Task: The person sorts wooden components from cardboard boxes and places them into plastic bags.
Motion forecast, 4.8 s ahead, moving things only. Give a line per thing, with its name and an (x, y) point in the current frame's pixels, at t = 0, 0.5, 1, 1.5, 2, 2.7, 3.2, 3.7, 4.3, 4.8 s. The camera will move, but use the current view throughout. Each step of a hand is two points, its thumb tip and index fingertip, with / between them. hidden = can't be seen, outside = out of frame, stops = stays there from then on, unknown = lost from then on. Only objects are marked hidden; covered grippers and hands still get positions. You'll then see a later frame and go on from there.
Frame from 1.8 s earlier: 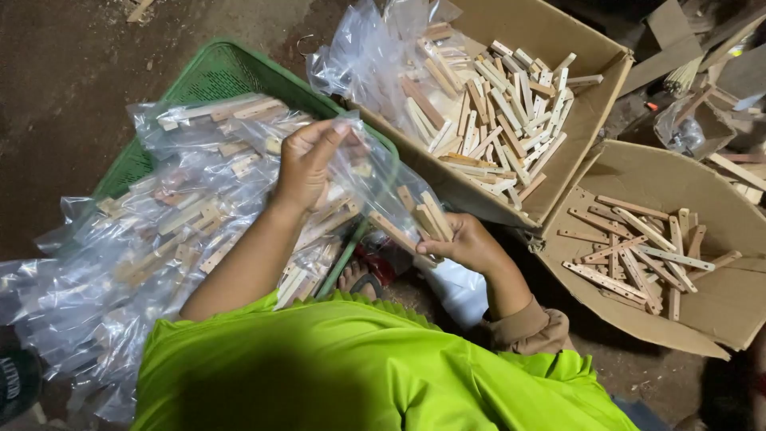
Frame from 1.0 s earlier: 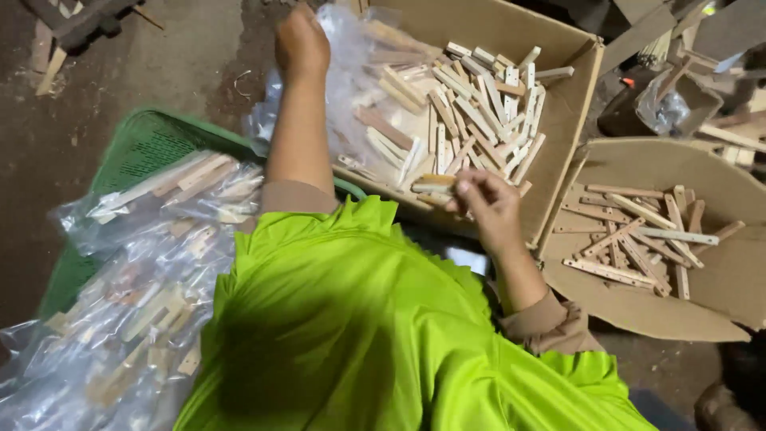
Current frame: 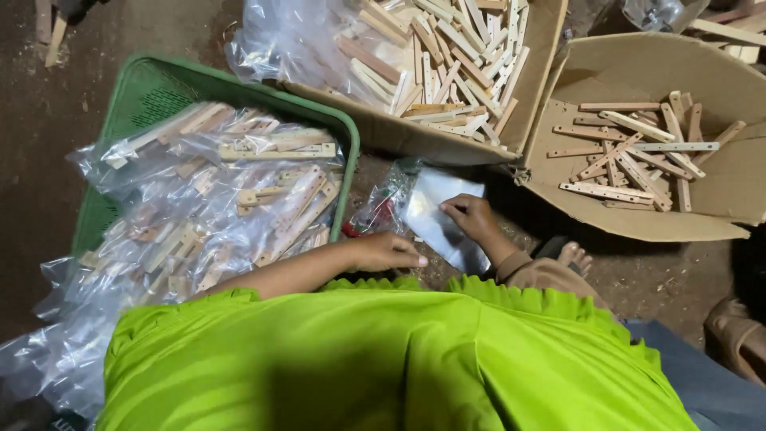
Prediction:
clear plastic bag: (436, 211) (429, 203) (410, 175) (401, 159) (425, 238) (430, 170) (414, 175) (400, 170) (411, 149) (420, 139)
long wooden strip with holes: hidden hidden hidden hidden hidden hidden hidden hidden (613, 127) (482, 126)
left hand: (425, 263)/(421, 262) (405, 195)/(415, 186) (347, 124)/(352, 117) (321, 148)/(321, 146) (405, 168)/(415, 205) (420, 190)/(410, 170) (397, 165)/(418, 151) (390, 159)/(391, 165) (398, 137)/(399, 138) (413, 128)/(415, 127)
right hand: (440, 206)/(441, 207) (407, 223)/(411, 206) (474, 209)/(474, 199) (478, 171)/(483, 175) (405, 214)/(421, 208) (451, 170)/(449, 169) (539, 121)/(526, 115) (610, 140)/(636, 130) (629, 116)/(666, 109) (504, 97)/(536, 74)

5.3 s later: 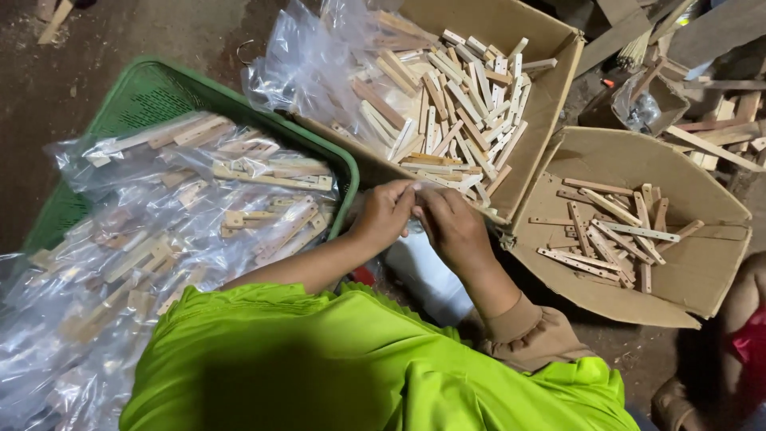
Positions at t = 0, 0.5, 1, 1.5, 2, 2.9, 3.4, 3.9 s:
clear plastic bag: (414, 210) (409, 199) (403, 199) (405, 212) (408, 221) (429, 224) (438, 214) (358, 90)
bunch of short wooden sticks: hidden hidden hidden (444, 145) (426, 206) (429, 253) (417, 241) (378, 96)
left hand: (411, 188)/(424, 185) (408, 181)/(417, 186) (397, 186)/(406, 182) (401, 199)/(409, 191) (407, 188)/(418, 185) (437, 288)/(441, 265) (427, 268)/(422, 254) (373, 77)/(368, 69)
right hand: (412, 206)/(417, 189) (477, 141)/(479, 138) (455, 142)/(447, 139) (459, 157)/(460, 148) (432, 221)/(426, 208) (436, 211)/(437, 203) (415, 213)/(416, 205) (489, 169)/(480, 171)

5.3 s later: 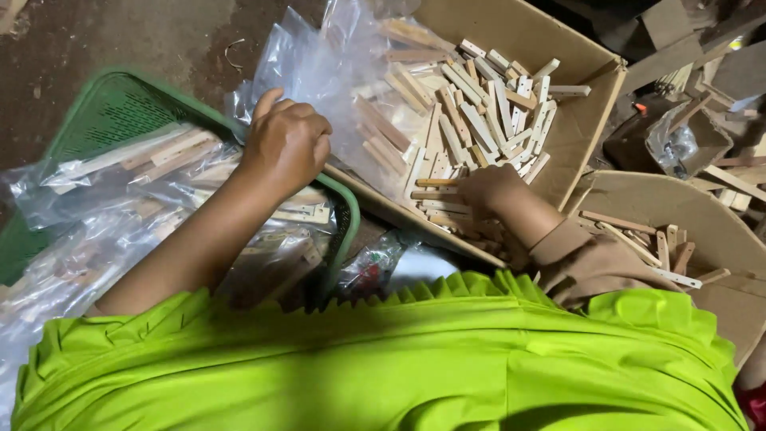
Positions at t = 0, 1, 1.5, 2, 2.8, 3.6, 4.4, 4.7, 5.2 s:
clear plastic bag: hidden hidden hidden hidden hidden hidden hidden (423, 294) (442, 341)
left hand: (321, 137)/(324, 136) (309, 168)/(305, 167) (304, 174)/(305, 164) (312, 177)/(313, 168) (311, 184)/(314, 174) (307, 179)/(313, 172) outside outside/(365, 409) (459, 365)/(431, 335)
right hand: (477, 215)/(470, 205) (430, 105)/(455, 66) (456, 132)/(457, 97) (469, 194)/(465, 179) (463, 151)/(449, 117) (447, 174)/(442, 169) (491, 268)/(496, 254) (430, 316)/(435, 290) (443, 344)/(443, 350)

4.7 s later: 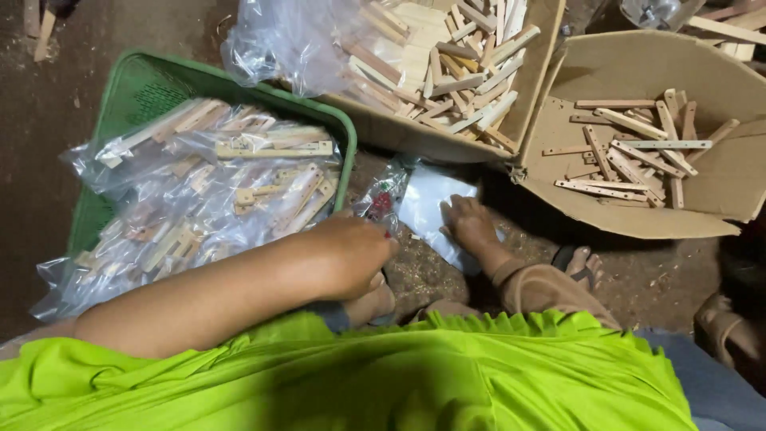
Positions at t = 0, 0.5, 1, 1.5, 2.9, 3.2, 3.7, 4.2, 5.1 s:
clear plastic bag: (433, 210) (437, 206) (415, 180) (453, 185) (436, 213) (446, 181) (463, 160) (445, 142) (427, 147)
long wooden strip with holes: hidden hidden hidden hidden (649, 199) (649, 199) (649, 199) (594, 191) (481, 141)
left hand: (381, 279)/(376, 263) (449, 210)/(430, 211) (377, 105)/(393, 103) (369, 186)/(344, 175) (465, 211)/(436, 216) (426, 164)/(414, 171) (455, 174)/(457, 154) (436, 131)/(449, 123) (434, 110)/(444, 110)
right hand: (443, 229)/(443, 204) (439, 210)/(440, 216) (447, 223)/(447, 208) (531, 146)/(525, 164) (427, 206)/(442, 191) (478, 177)/(487, 169) (496, 169)/(479, 157) (602, 191)/(599, 189) (520, 170)/(527, 154)

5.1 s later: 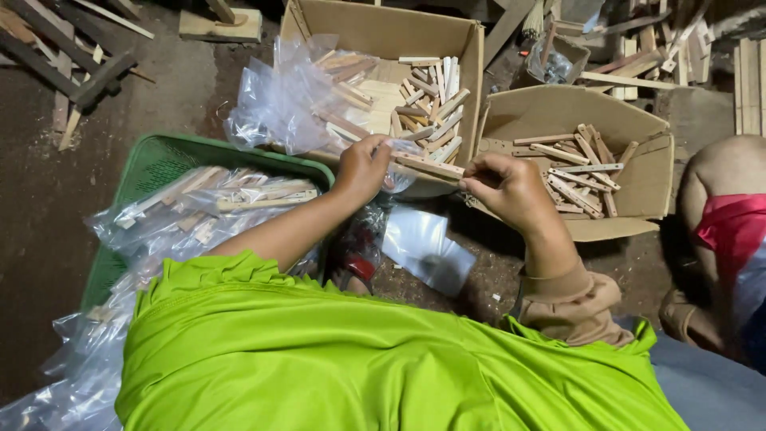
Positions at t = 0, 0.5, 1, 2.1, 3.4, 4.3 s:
clear plastic bag: (389, 177) (354, 184) (369, 198) (374, 190) (388, 179) (454, 136)
bunch of short pale wooden sticks: hidden hidden hidden (437, 151) hidden (412, 193)
left hand: (390, 149)/(399, 149) (391, 182)/(394, 194) (391, 174)/(396, 187) (376, 156)/(385, 161) (393, 155)/(403, 169) (417, 213)/(413, 198)
right hand: (459, 185)/(461, 172) (391, 205)/(384, 197) (379, 214)/(375, 211) (447, 162)/(463, 152) (383, 182)/(380, 183) (478, 149)/(473, 111)

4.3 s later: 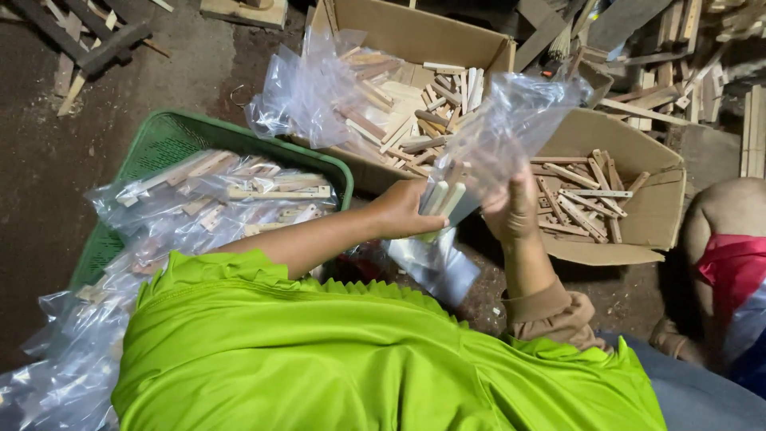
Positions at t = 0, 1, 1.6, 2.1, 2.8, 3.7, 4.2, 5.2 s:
clear plastic bag: (491, 150) (396, 138) (351, 55) stops
clear plastic bag: hidden hidden hidden (424, 242) (428, 239) (434, 182) (410, 208) (423, 206)
bunch of short pale wooden sticks: (440, 204) (420, 182) (365, 39) (365, 43) stops
left hand: (443, 225)/(438, 208) (359, 87)/(357, 74) (281, 25)/(260, 6) (390, 320)/(386, 316) (430, 226)/(422, 222) (358, 137)/(356, 132) (433, 187)/(414, 201) (412, 176)/(416, 185)
right hand: (526, 168)/(512, 126) (429, 213)/(424, 198) (424, 176)/(422, 176) (430, 254)/(428, 237) (430, 242)/(439, 246) (510, 181)/(502, 190) (442, 201)/(435, 205) (449, 214)/(443, 208)

